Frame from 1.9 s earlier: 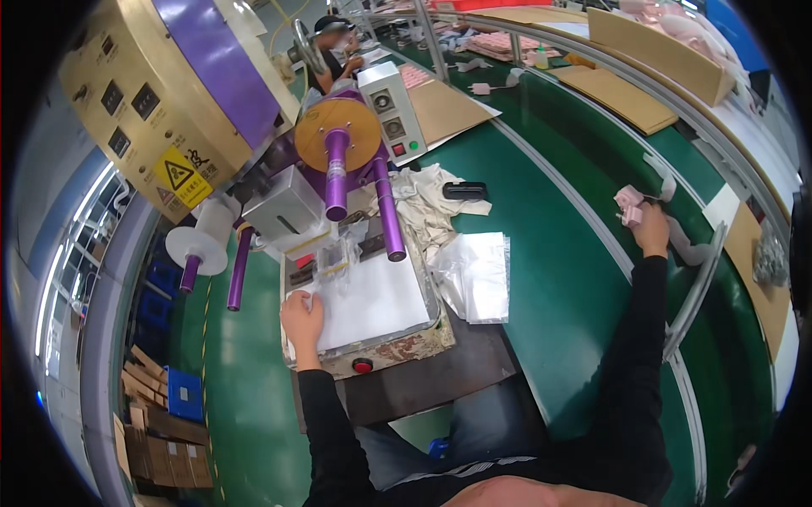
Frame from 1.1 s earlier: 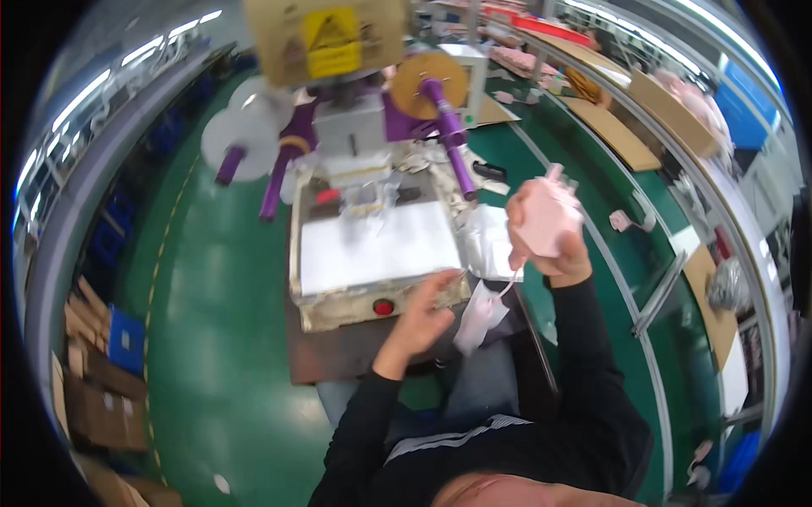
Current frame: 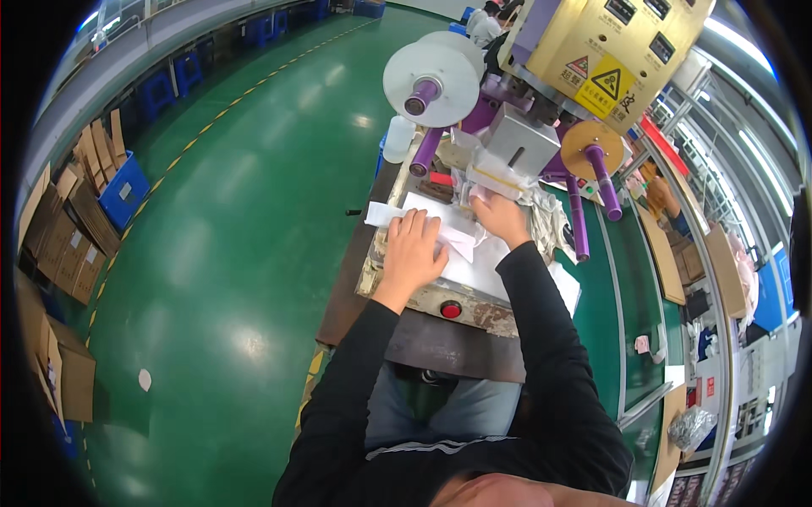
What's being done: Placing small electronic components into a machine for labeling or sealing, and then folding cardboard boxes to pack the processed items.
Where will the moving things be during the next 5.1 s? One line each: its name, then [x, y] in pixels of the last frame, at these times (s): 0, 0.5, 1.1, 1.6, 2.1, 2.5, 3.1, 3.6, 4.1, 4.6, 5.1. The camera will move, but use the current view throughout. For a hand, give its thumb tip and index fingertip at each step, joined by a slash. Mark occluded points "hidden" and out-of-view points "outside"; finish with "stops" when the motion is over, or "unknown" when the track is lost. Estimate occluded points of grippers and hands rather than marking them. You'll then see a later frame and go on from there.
pink power adapter with bagged cord: [478, 194] [468, 191] [497, 208] [497, 208] [497, 208] [483, 197] [483, 224] [651, 503] [641, 496] hidden hidden
pink power adapter with bagged cord: [641, 343] [641, 343] [641, 343] [641, 343] [641, 343] [641, 343] [641, 343] [641, 343] [640, 381] [688, 349] [529, 267]
left hand: [443, 246]/[437, 219] [440, 248]/[431, 226] [387, 257]/[366, 236] [371, 255]/[349, 249] [376, 254]/[357, 242] [438, 235]/[431, 228] [420, 224]/[407, 201] [418, 226]/[408, 206] [399, 229]/[389, 209] [445, 250]/[438, 237] [479, 347]/[477, 329]
right hand: [474, 201]/[487, 200] [456, 210]/[477, 182] [495, 243]/[519, 222] [519, 317]/[535, 308] [496, 325]/[496, 331] [476, 225]/[480, 232] [500, 232]/[490, 241] [657, 500]/outside [630, 385]/[639, 372] [672, 353]/[683, 340] [535, 269]/[515, 264]

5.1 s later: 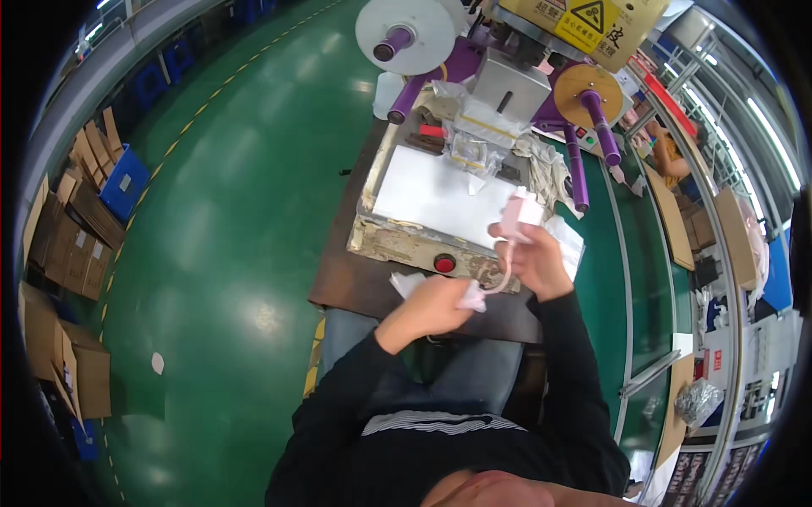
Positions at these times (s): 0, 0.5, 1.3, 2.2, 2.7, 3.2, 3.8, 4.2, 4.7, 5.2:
pink power adapter with bagged cord: [520, 215] [466, 146] [457, 139] [482, 157] [482, 157] [468, 153] [471, 143] [482, 148] [566, 278] [664, 466]
left hand: [473, 303]/[471, 284] [425, 208]/[418, 179] [422, 211]/[405, 181] [357, 211]/[337, 207] [362, 208]/[346, 199] [435, 197]/[427, 179] [428, 200]/[431, 185] [427, 197]/[435, 185] [544, 277]/[554, 270] [508, 259]/[521, 256]
right hand: [529, 219]/[508, 213] [456, 151]/[475, 144] [450, 167]/[470, 136] [501, 277]/[509, 265] [497, 309]/[490, 312] [481, 244]/[489, 236] [463, 157]/[473, 135] [470, 155]/[471, 144] [570, 258]/[542, 235] [655, 452]/[664, 456]

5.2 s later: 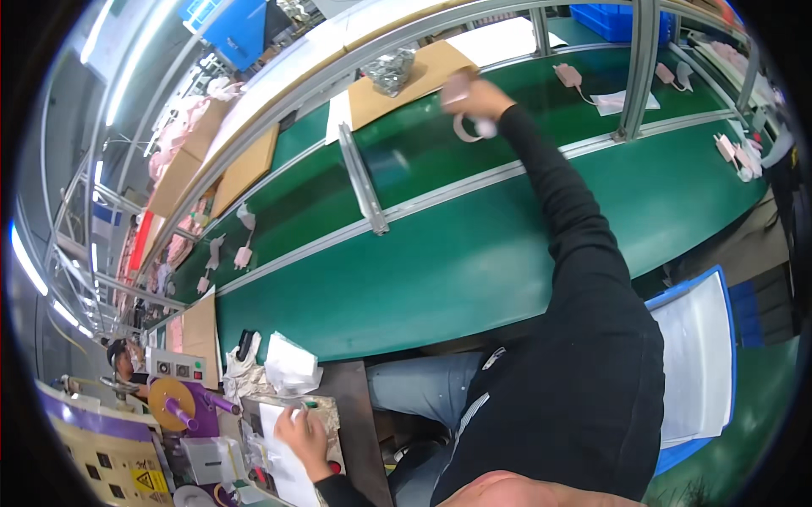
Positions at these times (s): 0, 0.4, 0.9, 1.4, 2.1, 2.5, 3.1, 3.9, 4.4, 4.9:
pink power adapter with bagged cord: [457, 89] [523, 100] [523, 100] [523, 100] hidden hidden hidden hidden hidden hidden
pink power adapter with bagged cord: [242, 257] [242, 257] [242, 257] [242, 257] [242, 257] [242, 257] [242, 257] [265, 239] [219, 214] [269, 471]
left hand: [311, 417]/[302, 411] [270, 473]/[264, 471] [279, 480]/[275, 478] [292, 483]/[287, 486] [284, 463]/[271, 478] [286, 461]/[274, 477] [286, 462]/[275, 477] [306, 483]/[292, 490] [297, 478]/[289, 485] [364, 416]/[366, 401]
right hand: [447, 109]/[451, 85] [443, 116]/[453, 100] [329, 343]/[310, 317] [314, 341]/[296, 316] [293, 307]/[289, 278] [292, 306]/[288, 278] [293, 307]/[288, 281] [271, 244]/[262, 225] [221, 199]/[217, 208] [287, 454]/[275, 450]

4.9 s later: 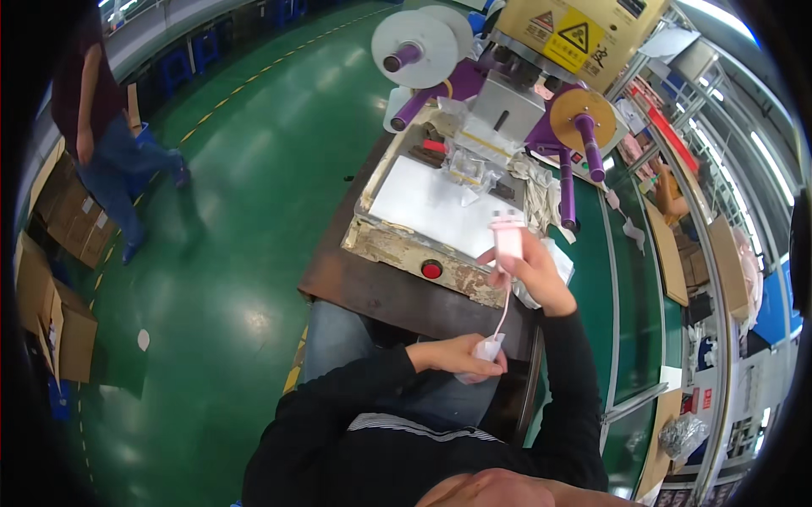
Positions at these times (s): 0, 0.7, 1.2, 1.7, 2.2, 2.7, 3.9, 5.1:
pink power adapter with bagged cord: [507, 240] [458, 156] [457, 154] [476, 168] [476, 168] [476, 168] [462, 159] [489, 195]
left hand: [497, 364]/[501, 362] [423, 210]/[416, 187] [423, 214]/[415, 195] [392, 211]/[379, 191] [355, 213]/[348, 214] [360, 213]/[348, 208] [419, 201]/[418, 190] [439, 223]/[461, 212]
right hand: [501, 259]/[496, 229] [458, 166]/[478, 158] [445, 177]/[469, 166] [469, 194]/[495, 184] [485, 278]/[519, 271] [488, 281]/[521, 273] [454, 166]/[466, 153] [480, 201]/[484, 183]

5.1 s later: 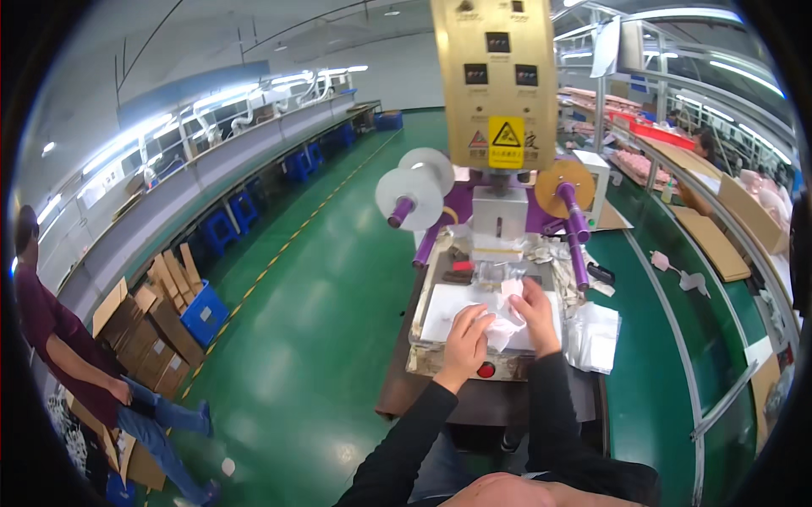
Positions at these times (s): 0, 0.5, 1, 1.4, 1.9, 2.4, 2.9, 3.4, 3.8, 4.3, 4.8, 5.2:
pink power adapter with bagged cord: [513, 292] [577, 306] hidden hidden hidden hidden hidden hidden hidden hidden hidden hidden
pink power adapter with bagged cord: [660, 260] [660, 260] [660, 260] [660, 260] [662, 275] [679, 234] [574, 304] [531, 362] [542, 349] [548, 357] [549, 361] [546, 351]
left hand: [480, 329]/[494, 314] [546, 338]/[565, 309] [504, 322]/[501, 322] [487, 327]/[484, 326] [480, 331]/[477, 333] [496, 324]/[490, 326] [514, 318]/[510, 308] [517, 376]/[535, 343] [530, 358]/[537, 332] [536, 375]/[540, 343] [541, 378]/[543, 351] [549, 362]/[542, 340]
right hand: [512, 298]/[513, 280] [596, 301]/[573, 294] unknown

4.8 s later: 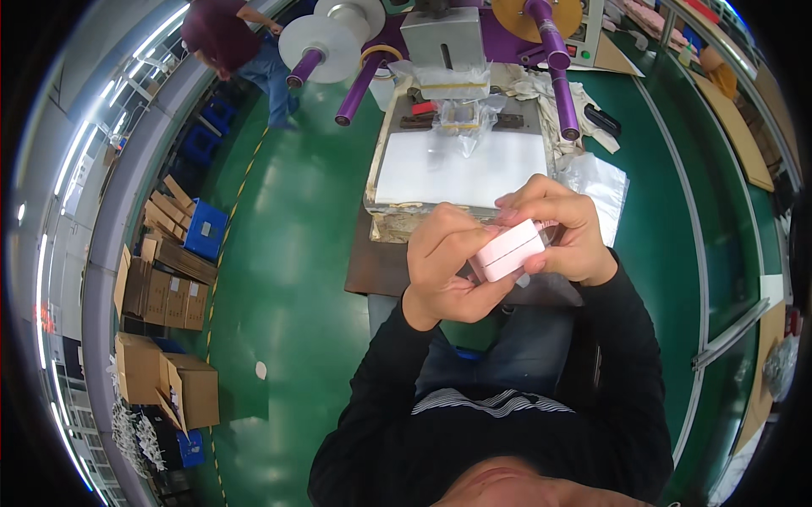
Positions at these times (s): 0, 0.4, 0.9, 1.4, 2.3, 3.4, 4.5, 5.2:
pink power adapter with bagged cord: [507, 250] [504, 233] [501, 242] [494, 267] [486, 253] [488, 211] [485, 220] [510, 179]
left hand: [506, 265]/[499, 234] [518, 242]/[503, 213] [516, 248]/[501, 210] [527, 271]/[509, 228] [524, 252]/[508, 217] [510, 234]/[485, 174] [514, 233]/[480, 175] [521, 244]/[498, 186]
right hand: [520, 273]/[505, 219] [521, 248]/[507, 200] [527, 253]/[517, 202] [534, 271]/[513, 220] [531, 249]/[498, 201] [507, 235]/[500, 170] [517, 220]/[500, 192] [555, 151]/[502, 170]

